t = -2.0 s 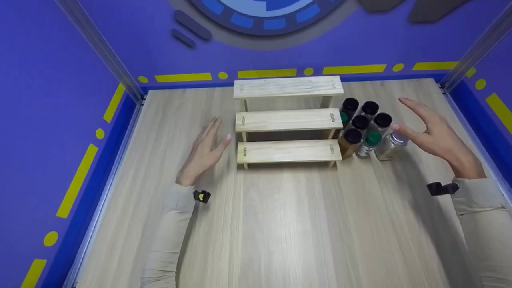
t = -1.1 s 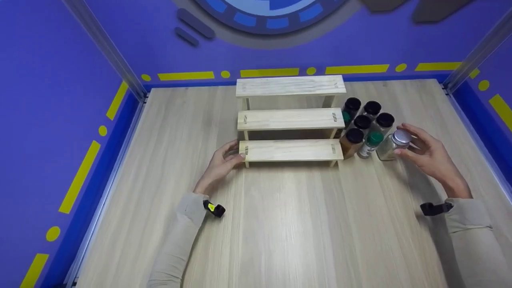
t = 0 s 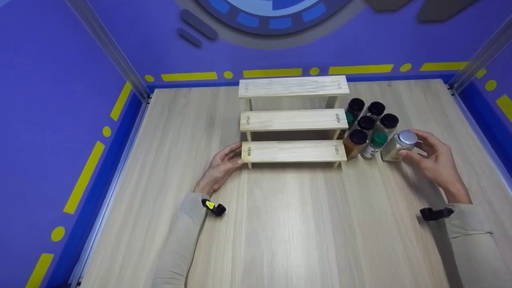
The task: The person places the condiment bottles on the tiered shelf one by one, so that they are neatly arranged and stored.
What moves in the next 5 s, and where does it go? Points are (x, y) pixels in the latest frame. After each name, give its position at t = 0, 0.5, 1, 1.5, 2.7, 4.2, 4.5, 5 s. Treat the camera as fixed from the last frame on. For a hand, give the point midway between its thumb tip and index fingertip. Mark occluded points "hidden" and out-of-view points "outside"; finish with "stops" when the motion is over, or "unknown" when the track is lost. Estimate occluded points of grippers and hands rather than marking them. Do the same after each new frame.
glass spice jar with silver lid: (398, 146) (408, 136) (406, 121) (383, 104) (341, 81) (289, 64) (279, 62) (265, 65)
right hand: (405, 146) (415, 134) (414, 119) (391, 100) (346, 77) (291, 59) (280, 58) (267, 62)

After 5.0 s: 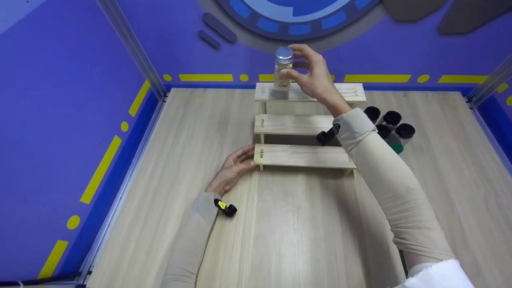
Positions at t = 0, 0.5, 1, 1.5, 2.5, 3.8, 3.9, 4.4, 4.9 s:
glass spice jar with silver lid: (282, 69) (277, 75) (274, 76) stops
right hand: (285, 66) (279, 70) (276, 71) (279, 65) (338, 77) (395, 133) (396, 137) (394, 148) (392, 154)

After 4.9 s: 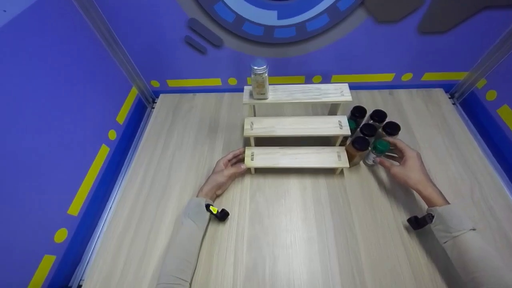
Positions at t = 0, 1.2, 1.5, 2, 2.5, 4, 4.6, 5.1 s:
small green-capped bottle with white label: (376, 153) (380, 149) (384, 144) (387, 136) (376, 123) (333, 85) (311, 71) (301, 67)
right hand: (380, 152) (379, 154) (382, 151) (385, 143) (374, 130) (330, 94) (309, 81) (299, 75)

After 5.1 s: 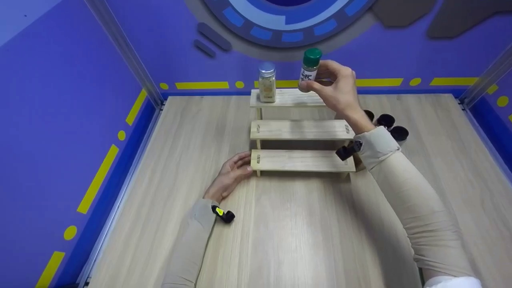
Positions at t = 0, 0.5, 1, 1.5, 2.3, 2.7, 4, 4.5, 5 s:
small green-capped bottle with white label: (309, 70) (299, 72) (290, 76) (287, 83) stops
right hand: (307, 79) (299, 79) (289, 85) (287, 90) (292, 90) (309, 91) (363, 140) (367, 147) (371, 153)

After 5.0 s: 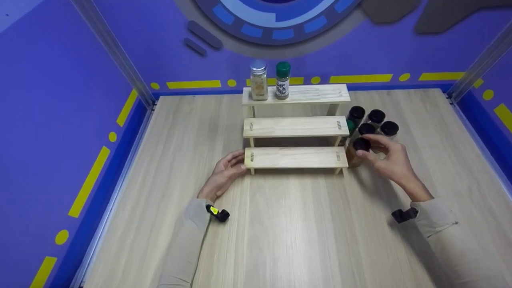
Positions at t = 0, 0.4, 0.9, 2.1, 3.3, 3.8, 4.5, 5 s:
black-lidded jar of orange-brown spice: (357, 152) (358, 153) (358, 154) (366, 133) (336, 92) (325, 81) (314, 78) (312, 79)
right hand: (363, 148) (362, 154) (360, 156) (372, 135) (342, 91) (329, 80) (318, 76) (316, 77)

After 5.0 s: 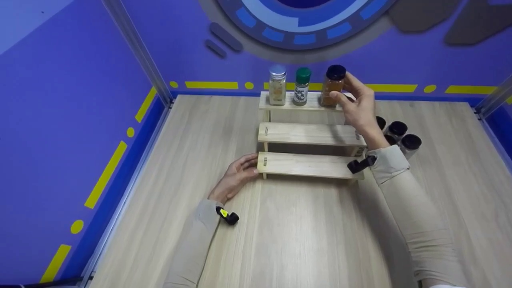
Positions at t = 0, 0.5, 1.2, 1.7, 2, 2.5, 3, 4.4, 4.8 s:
right hand: (337, 84) (339, 85) (366, 91) (400, 105) (407, 117) (413, 133) (411, 147) (405, 156) (407, 157)

